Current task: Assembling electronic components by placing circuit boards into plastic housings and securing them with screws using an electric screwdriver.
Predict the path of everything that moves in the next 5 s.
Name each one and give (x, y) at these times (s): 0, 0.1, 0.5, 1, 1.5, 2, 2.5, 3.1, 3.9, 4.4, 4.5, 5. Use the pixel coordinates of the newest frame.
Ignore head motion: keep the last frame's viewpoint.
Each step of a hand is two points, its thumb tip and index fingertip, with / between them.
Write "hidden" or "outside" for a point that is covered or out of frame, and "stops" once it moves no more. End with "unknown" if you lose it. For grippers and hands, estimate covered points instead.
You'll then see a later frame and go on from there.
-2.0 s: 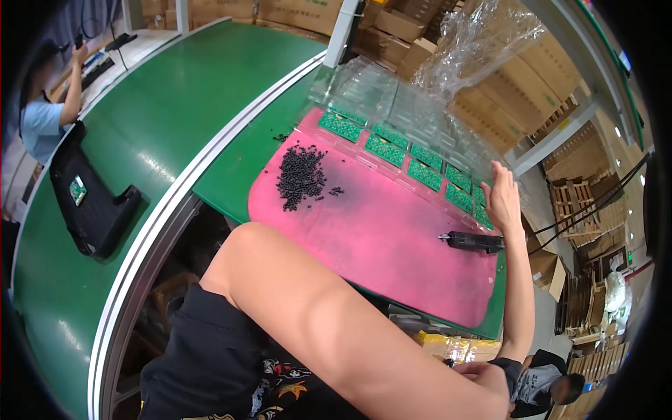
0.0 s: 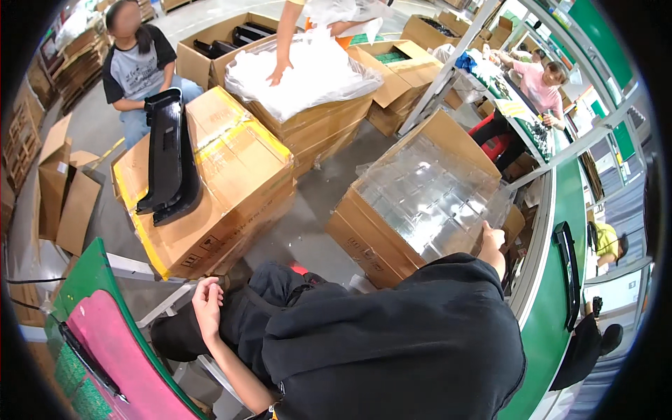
empty clear plastic tray: (433, 199) (425, 193) (396, 184) hidden hidden hidden hidden hidden hidden hidden hidden hidden
black plastic housing: (165, 149) (165, 149) (165, 149) (165, 149) (166, 150) (168, 162) (140, 315) (174, 412) (176, 398) stops
green circuit board: outside outside outside outside outside outside outside outside hidden (147, 414) stops
left hand: (214, 284)/(218, 279) (209, 289)/(213, 285) (207, 299)/(208, 294) (206, 308)/(206, 303) (209, 358)/(204, 351) outside outside outside unknown
right hand: (485, 221)/(490, 233) (477, 206)/(490, 212) (370, 189)/(385, 185) (347, 124)/(357, 114) (144, 179)/(151, 160) (130, 157)/(130, 155) (110, 227)/(101, 236) outside unknown

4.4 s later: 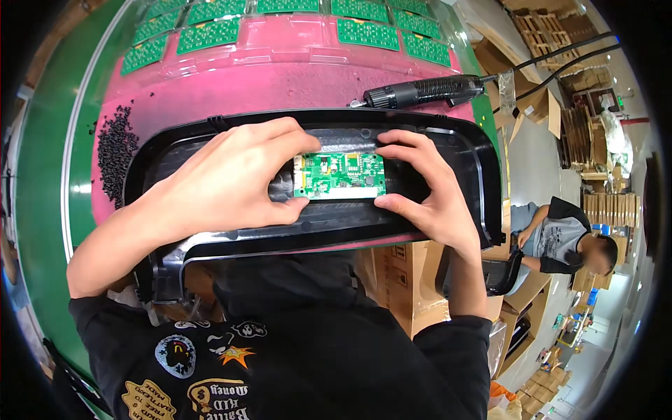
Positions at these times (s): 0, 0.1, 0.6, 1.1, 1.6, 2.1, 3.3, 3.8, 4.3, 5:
black electric screwdriver: (422, 92) (422, 92) (422, 92) (422, 92) (435, 95) (405, 34) (495, 181) (506, 159) (489, 118) (485, 134)
left hand: (294, 196)/(313, 147) (293, 198)/(311, 150) (289, 196)/(310, 151) (301, 194)/(316, 143) (150, 100)/(151, 89) (164, 76)/(154, 78) (302, 191)/(312, 157) (274, 128)/(292, 114) (301, 188)/(307, 170) (293, 180)/(297, 168)
right hand: (380, 201)/(385, 152) (378, 201)/(381, 153) (376, 196)/(379, 150) (380, 194)/(395, 125) (485, 98)/(488, 77) (404, 11)/(400, 12) (638, 228)/(583, 131) (643, 184)/(563, 91) (548, 91)/(481, 73) (582, 123)/(490, 71)

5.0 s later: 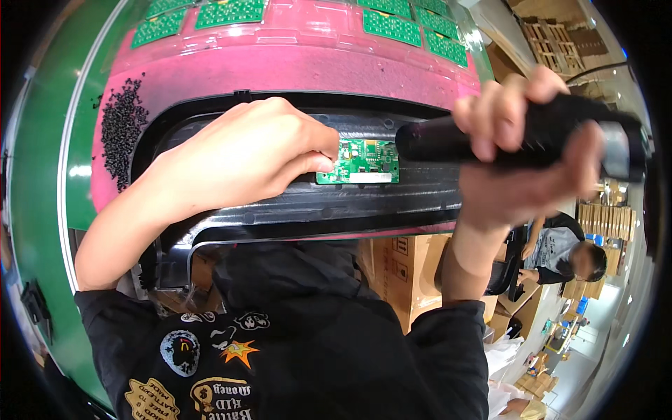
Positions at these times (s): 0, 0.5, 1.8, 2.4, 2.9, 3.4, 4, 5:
black electric screwdriver: (514, 136) (509, 210) (431, 68) (472, 183) (443, 165) (439, 165) (474, 158) (523, 180)
left hand: (318, 164)/(322, 153) (339, 167)/(349, 161) (301, 146)/(302, 131) (333, 168)/(339, 150) (330, 134)/(296, 132) (323, 140)/(314, 129) (313, 157)/(315, 143) (313, 184)/(341, 153)
right hand: (602, 139)/(530, 81) (617, 325)/(625, 212) (609, 140)/(448, 37) (623, 310)/(586, 151) (594, 242)/(454, 106) (507, 305)/(376, 120) (557, 264)/(374, 101) (607, 219)/(532, 125)

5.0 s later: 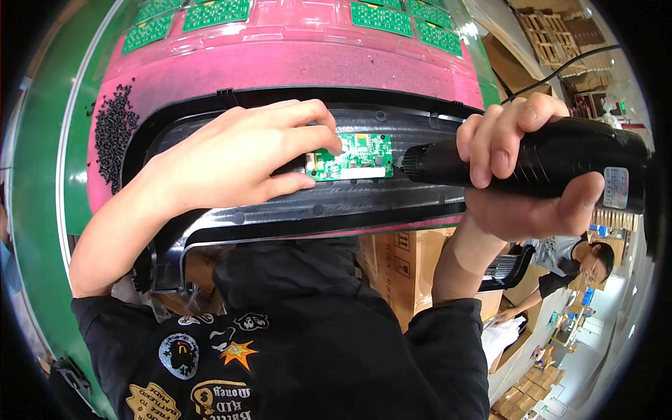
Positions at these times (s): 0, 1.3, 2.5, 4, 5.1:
black plastic housing: (315, 184) (311, 181) (33, 222) hidden hidden
black plastic housing: (504, 268) (504, 268) (504, 268) (504, 268) (526, 257)
black electric screwdriver: (520, 163) (481, 79) (433, 69) stops
left hand: (302, 180)/(329, 147) (306, 181)/(332, 148) (65, 304)/(52, 282) (367, 302)/(372, 297) (340, 277)/(347, 275)
right hand: (613, 203)/(526, 104) (527, 52)/(502, 47) (459, 170)/(469, 162) (357, 255)/(348, 254) (518, 264)/(522, 261)

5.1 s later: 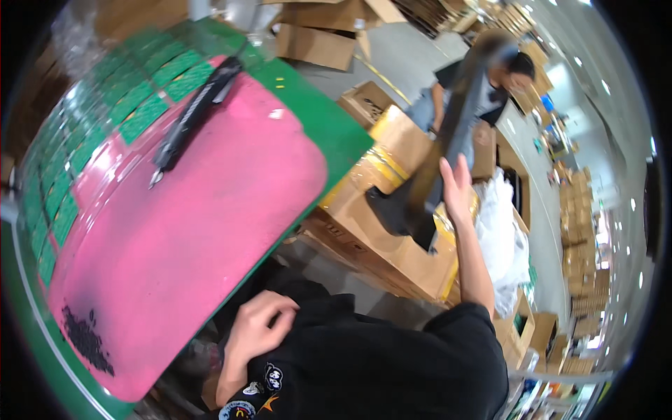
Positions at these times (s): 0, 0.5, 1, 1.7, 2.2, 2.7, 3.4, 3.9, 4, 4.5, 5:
black plastic housing: (446, 147) (241, 251) (189, 273) (201, 252) stops
green circuit board: (144, 118) (144, 118) (151, 110) (135, 225) (183, 224) (186, 228) (182, 231) stops
black electric screwdriver: (196, 115) (196, 115) (196, 115) (196, 115) (196, 115) (196, 115) (196, 115) (196, 115) (196, 115) (161, 92) (62, 239)
few small black screws: hidden hidden hidden hidden hidden hidden hidden hidden hidden (102, 351) (100, 278)
left hand: (287, 311)/(290, 306) (327, 347)/(324, 332) (228, 315)/(222, 303) (159, 271)/(103, 243) (181, 258)/(149, 228) (187, 266)/(155, 235) (190, 265)/(147, 231) (109, 370)/(93, 365) (117, 374)/(103, 370) (103, 358)/(95, 349) (98, 293)/(89, 280)
right hand: (445, 159)/(446, 153) (347, 221)/(330, 220) (157, 106)/(135, 92) (150, 250)/(113, 151) (220, 215)/(195, 178) (223, 218)/(199, 185) (229, 215)/(197, 184) (253, 88)/(246, 57) (265, 61)/(257, 35) (184, 36)/(200, 10) outside/(85, 56)

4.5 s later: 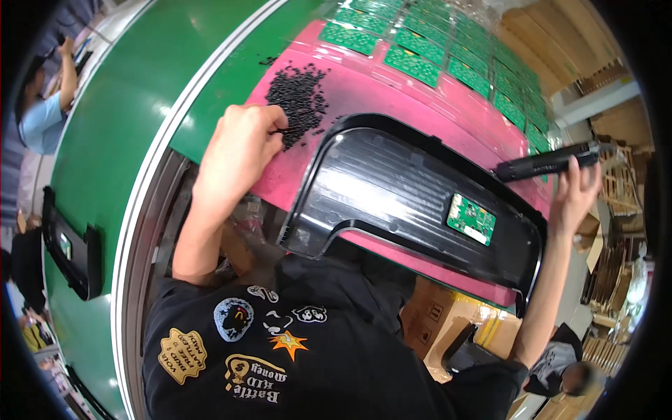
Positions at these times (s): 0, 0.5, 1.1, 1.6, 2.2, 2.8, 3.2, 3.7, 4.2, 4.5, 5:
black electric screwdriver: (546, 163) (579, 225) (595, 283) (588, 262) (588, 259) (577, 226) (569, 215) (565, 228) (558, 231) (558, 221) (551, 209)
few small black screws: (281, 131) (489, 193) (499, 241) (486, 230) (521, 233) (511, 218) (505, 221) (497, 226) (491, 217) (488, 207) (481, 197)
left hand: (272, 133)/(278, 119) (467, 185)/(479, 174) (477, 229)/(483, 222) (474, 226)/(493, 211) (461, 200)/(477, 195) (442, 223)/(448, 216) (438, 218)/(439, 213) (453, 219)/(455, 210) (457, 218)/(458, 207) (455, 200)/(451, 192) (447, 188)/(437, 180)
right hand: (574, 159)/(585, 155) (631, 231)/(616, 187) unknown

